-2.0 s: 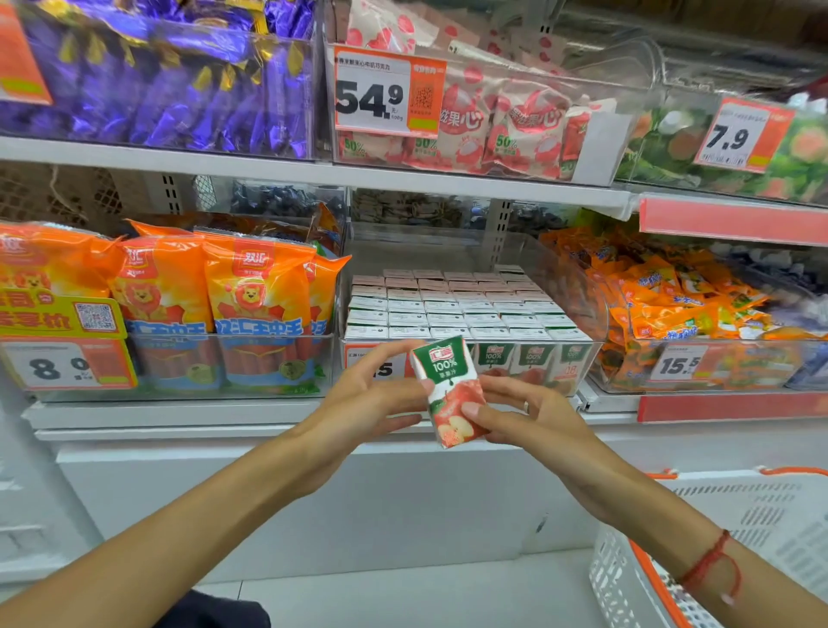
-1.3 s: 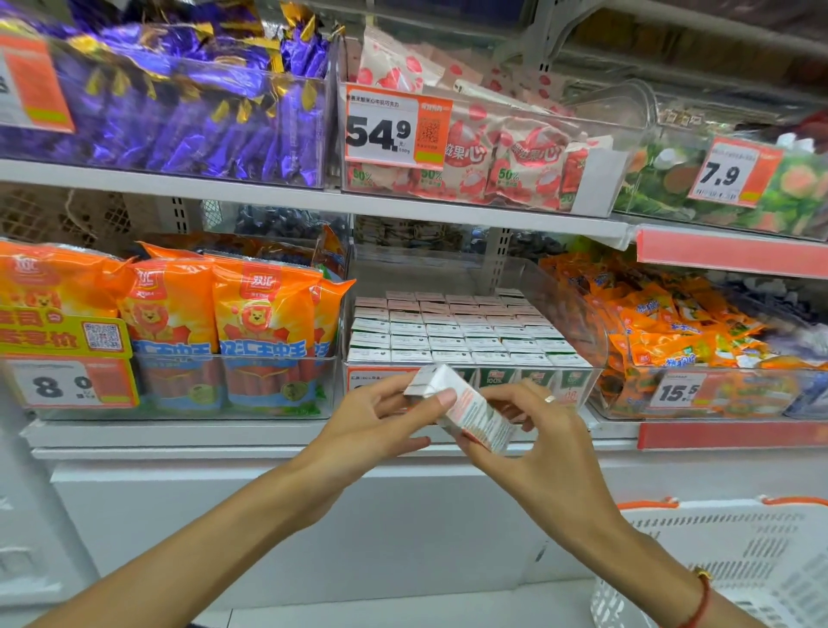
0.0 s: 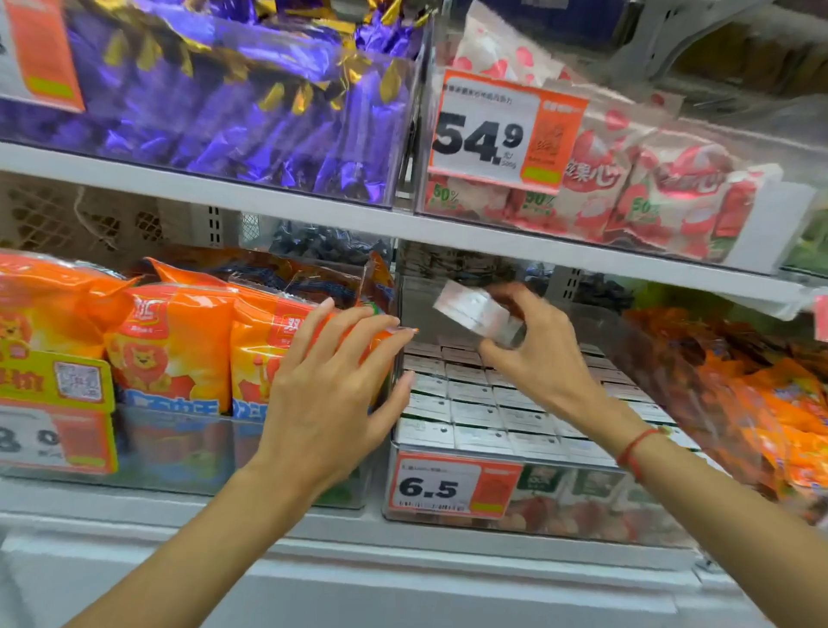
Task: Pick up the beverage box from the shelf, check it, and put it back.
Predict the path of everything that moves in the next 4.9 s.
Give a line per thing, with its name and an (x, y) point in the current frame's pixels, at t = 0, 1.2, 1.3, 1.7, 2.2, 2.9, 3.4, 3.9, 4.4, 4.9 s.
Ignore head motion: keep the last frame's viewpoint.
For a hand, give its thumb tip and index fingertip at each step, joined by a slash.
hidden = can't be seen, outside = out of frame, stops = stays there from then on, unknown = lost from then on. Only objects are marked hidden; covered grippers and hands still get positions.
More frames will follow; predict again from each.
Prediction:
small apple juice carton: (481, 440) (481, 440) (481, 440) (481, 440) (481, 440) (480, 436) (540, 413) outside (578, 605) (579, 593)
left hand: (407, 371)/(401, 333) (400, 369)/(398, 331) (399, 370)/(397, 333) (416, 395)/(403, 333) (414, 428)/(387, 380) (408, 425)/(397, 369) (543, 415)/(515, 306) (583, 576)/(583, 536) (559, 551)/(564, 522) (553, 546)/(564, 513)
right hand: (478, 340)/(485, 299) (423, 330)/(412, 326) (428, 338)/(414, 326) (483, 440)/(483, 438) (477, 449)/(477, 426) (476, 441)/(480, 420) (538, 372)/(549, 354) (595, 547)/(558, 532) (599, 559)/(564, 512) outside/(582, 525)

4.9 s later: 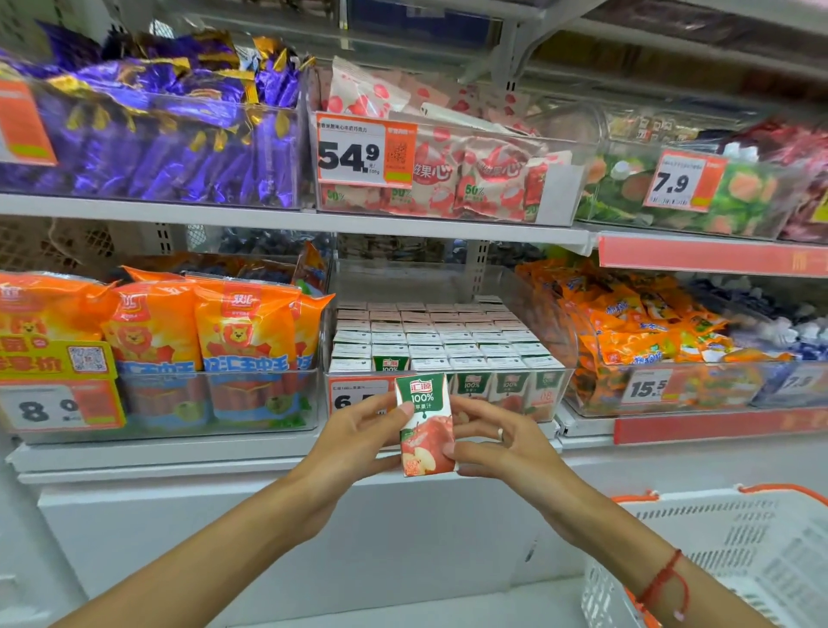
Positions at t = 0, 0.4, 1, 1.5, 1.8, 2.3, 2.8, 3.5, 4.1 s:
small apple juice carton: (426, 425) (406, 424) (423, 424) (422, 410) (426, 408) (406, 413) (421, 406) (407, 415) (423, 425)
left hand: (413, 404)/(426, 391) (423, 406)/(420, 398) (420, 405)/(430, 393) (415, 397)/(426, 392) (411, 404)/(422, 396) (421, 402)/(420, 381) (425, 435)/(421, 374) (409, 386)/(408, 374) (412, 400)/(419, 443)
right hand: (441, 446)/(437, 396) (405, 459)/(417, 390) (418, 441)/(434, 417) (428, 440)/(419, 414) (420, 446)/(440, 402) (418, 428)/(416, 403) (451, 395)/(432, 408) (418, 454)/(408, 387) (441, 407)/(428, 416)

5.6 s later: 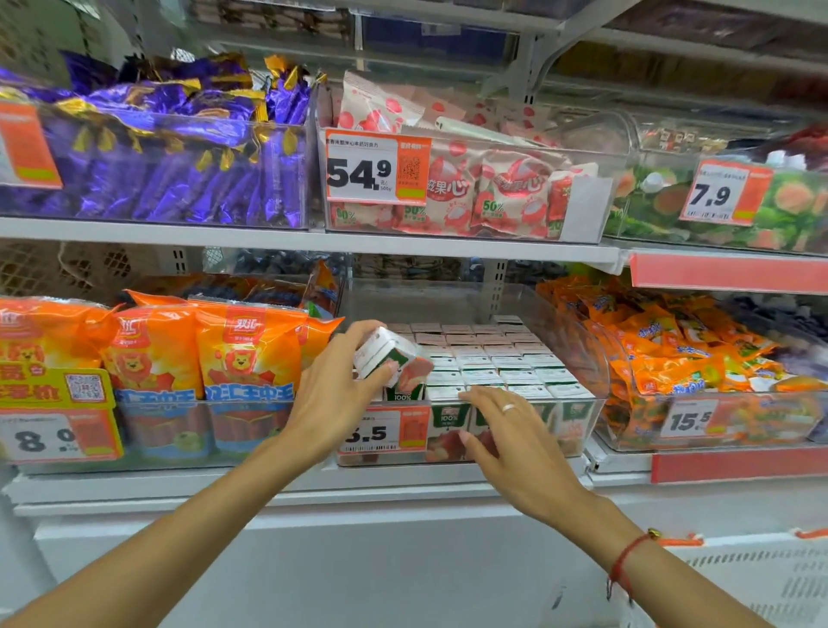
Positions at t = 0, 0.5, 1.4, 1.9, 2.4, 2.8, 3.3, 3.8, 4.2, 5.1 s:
small apple juice carton: (395, 361) (409, 381) (402, 394) stops
small apple juice carton: (403, 379) (403, 379) (403, 379) (401, 378) (399, 364) (416, 366) (438, 484) (435, 480) (423, 463) (413, 473)
left hand: (395, 358)/(388, 324) (416, 389)/(424, 356) (341, 419)/(325, 366) (342, 415)/(326, 368) (346, 402)/(331, 352) (354, 365)/(362, 343) (444, 460)/(446, 455) (422, 449)/(436, 450) (408, 440)/(425, 443) (416, 451)/(423, 445)
right hand: (460, 430)/(458, 389) (462, 444)/(458, 389) (398, 375)/(394, 365) (391, 384)/(389, 371) (400, 351)/(394, 338) (440, 320)/(414, 302) (447, 425)/(443, 411) (450, 446)/(437, 437) (437, 488)/(427, 443) (427, 500)/(417, 470)

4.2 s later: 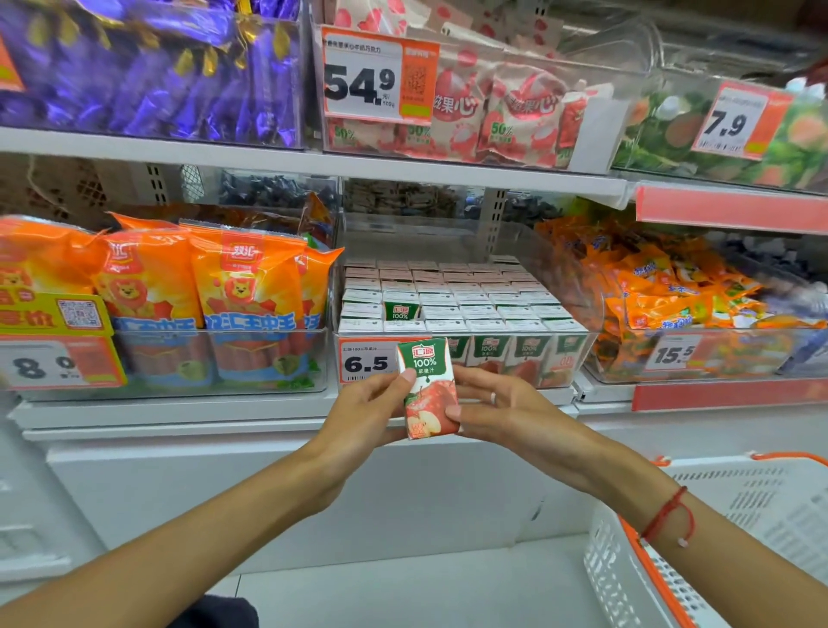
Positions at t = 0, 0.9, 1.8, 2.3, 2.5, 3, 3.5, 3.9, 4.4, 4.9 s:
small apple juice carton: (428, 387) (420, 395) (419, 377) (418, 374) (414, 383) (434, 379) (434, 377) (425, 362) (425, 404) (421, 394)
left hand: (412, 367)/(428, 371) (422, 375)/(427, 372) (401, 361)/(412, 367) (396, 364)/(411, 362) (417, 367)/(426, 371) (434, 410)/(437, 338) (431, 408)/(440, 339) (433, 381)/(421, 301) (413, 367)/(420, 391) (407, 358)/(409, 379)
right hand: (440, 411)/(429, 371) (431, 419)/(420, 395) (435, 399)/(429, 377) (410, 416)/(433, 369) (399, 438)/(427, 379) (447, 365)/(446, 377) (451, 365)/(447, 373) (449, 383)/(441, 350) (436, 382)/(418, 376) (434, 369)/(416, 371)

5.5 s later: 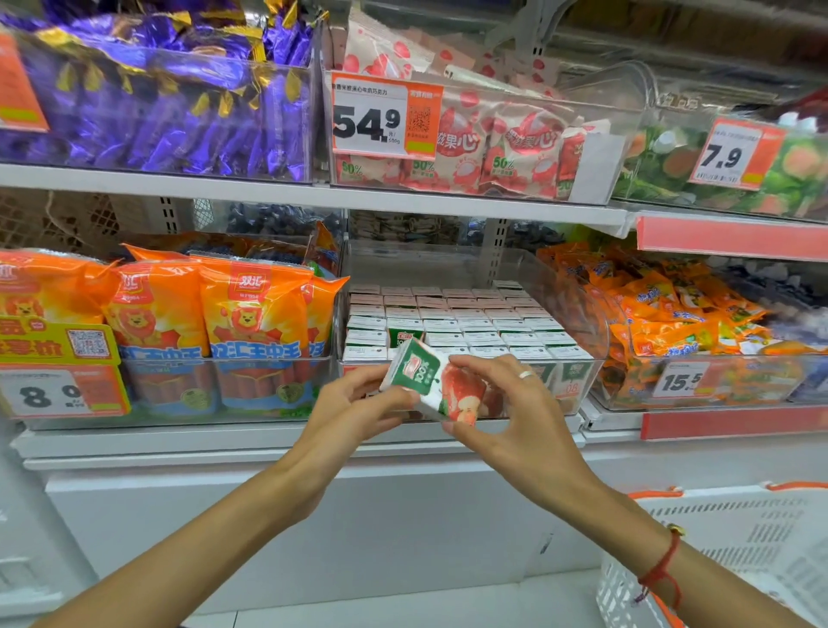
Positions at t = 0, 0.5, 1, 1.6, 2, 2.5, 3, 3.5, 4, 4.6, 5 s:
small apple juice carton: (444, 385) (382, 308) (406, 320) (414, 340) (406, 340) stops
small apple juice carton: (406, 330) (406, 330) (406, 330) (406, 330) (406, 330) (406, 330) (404, 325) (421, 280) (437, 426) (449, 434) (442, 438)
left hand: (417, 397)/(414, 371) (380, 306)/(361, 272) (408, 320)/(412, 275) (409, 335)/(419, 333) (370, 356)/(377, 325) (357, 366)/(339, 330) (364, 359)/(343, 312) (365, 335)/(357, 298) (450, 417)/(453, 387) (449, 412)/(450, 408) (442, 411)/(446, 404)
right hand: (444, 420)/(449, 355) (450, 364)/(451, 333) (452, 369)/(449, 339) (451, 373)/(449, 339) (444, 346)/(446, 337) (397, 330)/(398, 321) (393, 329)/(400, 327) (433, 258)/(424, 238) (442, 379)/(436, 358) (464, 388)/(445, 392) (455, 414)/(441, 401)

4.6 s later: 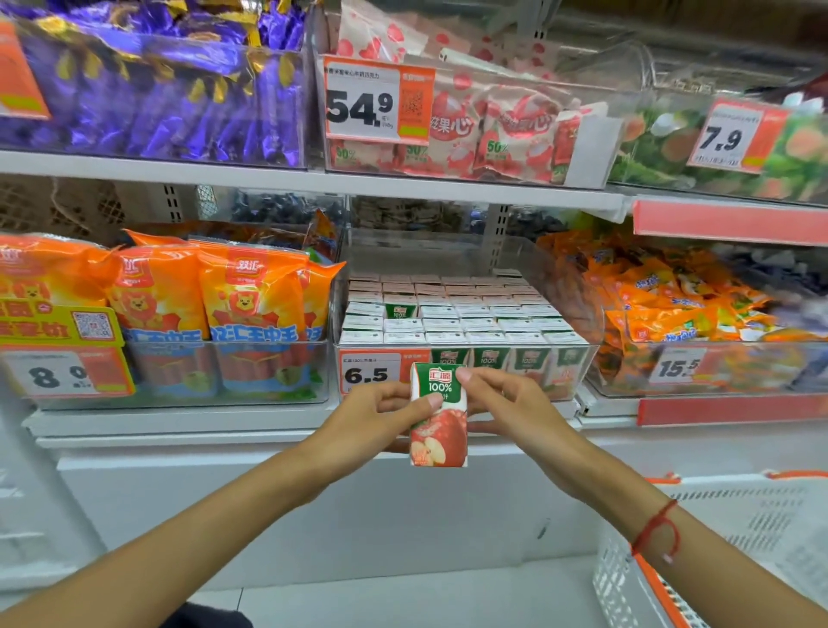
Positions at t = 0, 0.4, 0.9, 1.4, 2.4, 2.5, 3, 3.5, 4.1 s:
small apple juice carton: (439, 414) (432, 418) (412, 396) (409, 390) (414, 385) (414, 388) (410, 373) (423, 386) (413, 391)
left hand: (440, 393)/(442, 390) (432, 392)/(439, 387) (408, 373)/(403, 368) (408, 360)/(413, 366) (406, 371)/(412, 361) (406, 375)/(414, 364) (428, 402)/(414, 337) (427, 416)/(431, 351) (427, 379)/(413, 349)
right hand: (455, 371)/(437, 375) (446, 396)/(433, 383) (415, 428)/(428, 397) (421, 419)/(412, 405) (427, 407)/(416, 395) (423, 407)/(423, 390) (429, 395)/(420, 370) (445, 373)/(434, 373) (410, 424)/(423, 342)

